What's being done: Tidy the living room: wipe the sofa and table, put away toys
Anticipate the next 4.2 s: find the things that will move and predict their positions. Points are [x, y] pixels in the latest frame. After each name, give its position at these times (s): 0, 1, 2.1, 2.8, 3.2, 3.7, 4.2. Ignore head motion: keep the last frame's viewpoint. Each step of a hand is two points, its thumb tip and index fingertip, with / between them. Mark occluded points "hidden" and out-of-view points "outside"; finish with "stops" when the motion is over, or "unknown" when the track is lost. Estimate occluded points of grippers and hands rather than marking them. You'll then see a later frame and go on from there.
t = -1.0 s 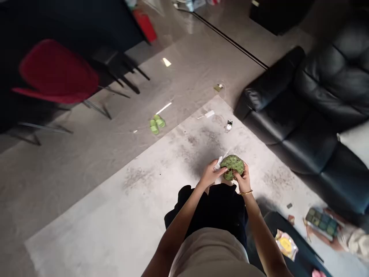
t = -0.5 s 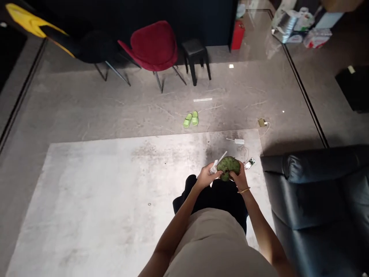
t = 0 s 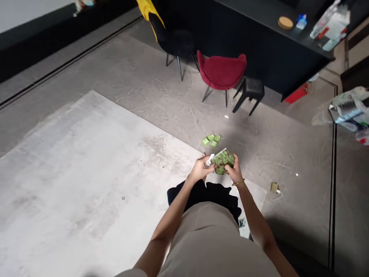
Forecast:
green lotus seed pod: [223, 161] [163, 59] [168, 87] [259, 58] [314, 60] [343, 57] [354, 38]
crumpled tissue with white stick: [209, 160] [153, 68] [168, 102] [249, 54] [303, 51] [325, 48] [342, 33]
left hand: [213, 166]/[214, 165] [156, 60]/[165, 73] [167, 92]/[176, 101] [256, 53]/[251, 64] [311, 48]/[302, 57] [332, 41]/[324, 50] [346, 28]/[340, 36]

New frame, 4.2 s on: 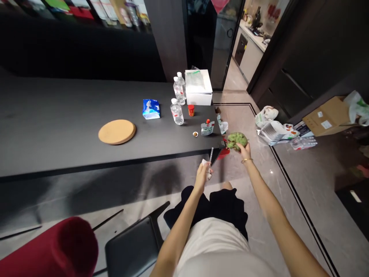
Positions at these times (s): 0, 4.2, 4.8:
left hand: [208, 161]/[210, 164] outside unknown
right hand: [236, 142]/[241, 141] [248, 262]/[244, 256] outside

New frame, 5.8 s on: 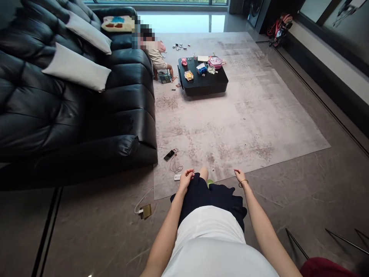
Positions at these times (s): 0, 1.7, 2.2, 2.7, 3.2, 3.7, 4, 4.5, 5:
wet wipes pack with yellow lid: [189, 75] [189, 75] [183, 72] [183, 76] [183, 74] [184, 74] [184, 73] [184, 72] [183, 69]
left hand: [194, 171]/[193, 170] [189, 59]/[190, 61] [184, 69]/[182, 69] [182, 71]/[180, 72] [178, 72]/[178, 74] [179, 72]/[179, 73] [179, 71]/[179, 72] stops
right hand: [235, 172]/[233, 171] [201, 58]/[201, 60] [189, 70]/[188, 71] [184, 74]/[185, 75] [181, 71]/[181, 73] [183, 72]/[184, 74] [184, 72]/[184, 74] stops

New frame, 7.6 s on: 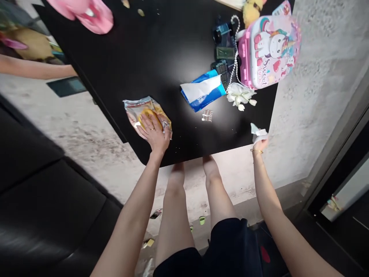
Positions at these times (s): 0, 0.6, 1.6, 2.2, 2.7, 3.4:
white wet wipe: [210, 136] [227, 135] [222, 127] [211, 132] [227, 136] [210, 123]
blue tissue pack: [203, 91] [203, 91] [195, 95] [218, 95] [241, 120] [241, 120]
small beaded grid piece: [207, 115] [207, 115] [207, 115] [207, 115] [207, 115] [219, 104]
left hand: [170, 127]/[153, 115] [219, 126]/[212, 113] [194, 104]/[180, 93] [214, 106]/[211, 111] [226, 121]/[224, 117] [213, 106]/[213, 105]

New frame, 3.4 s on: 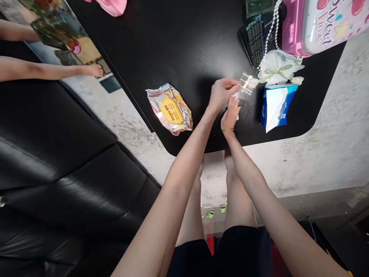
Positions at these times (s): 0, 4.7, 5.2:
white wet wipe: [234, 110] [201, 112] [203, 38]
small beaded grid piece: [248, 84] [250, 100] [250, 100]
left hand: [239, 86]/[239, 85] [190, 117]/[203, 104] [116, 38]/outside
right hand: [227, 112]/[227, 98] [201, 96]/[203, 91] [196, 51]/[206, 35]

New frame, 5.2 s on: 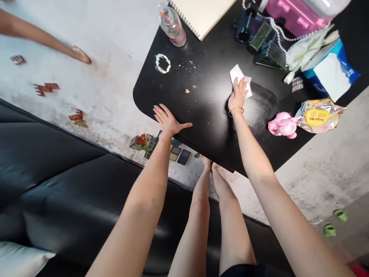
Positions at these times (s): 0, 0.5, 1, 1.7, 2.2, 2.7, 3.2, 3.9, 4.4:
white wet wipe: [240, 81] [219, 38] [181, 34] [177, 64] [170, 58] [170, 58] outside outside [225, 62]
white bead bracelet: [163, 63] [163, 63] [163, 63] [163, 63] [157, 55] [249, 64] stops
clear bottle with orange spout: [172, 26] [172, 26] [172, 26] [172, 26] [172, 26] [172, 26] [120, 34] [118, 73] [134, 50]
left hand: [193, 126]/[161, 106] [189, 116]/[160, 102] [189, 121]/[160, 103] [187, 118]/[161, 100] unknown
right hand: [233, 92]/[231, 78] [215, 53]/[217, 37] [193, 63]/[185, 49] [187, 87]/[178, 85] [154, 51]/[156, 58] [211, 82]/[219, 79] [165, 49]/[160, 34] [163, 33]/[154, 19] [229, 92]/[231, 80]

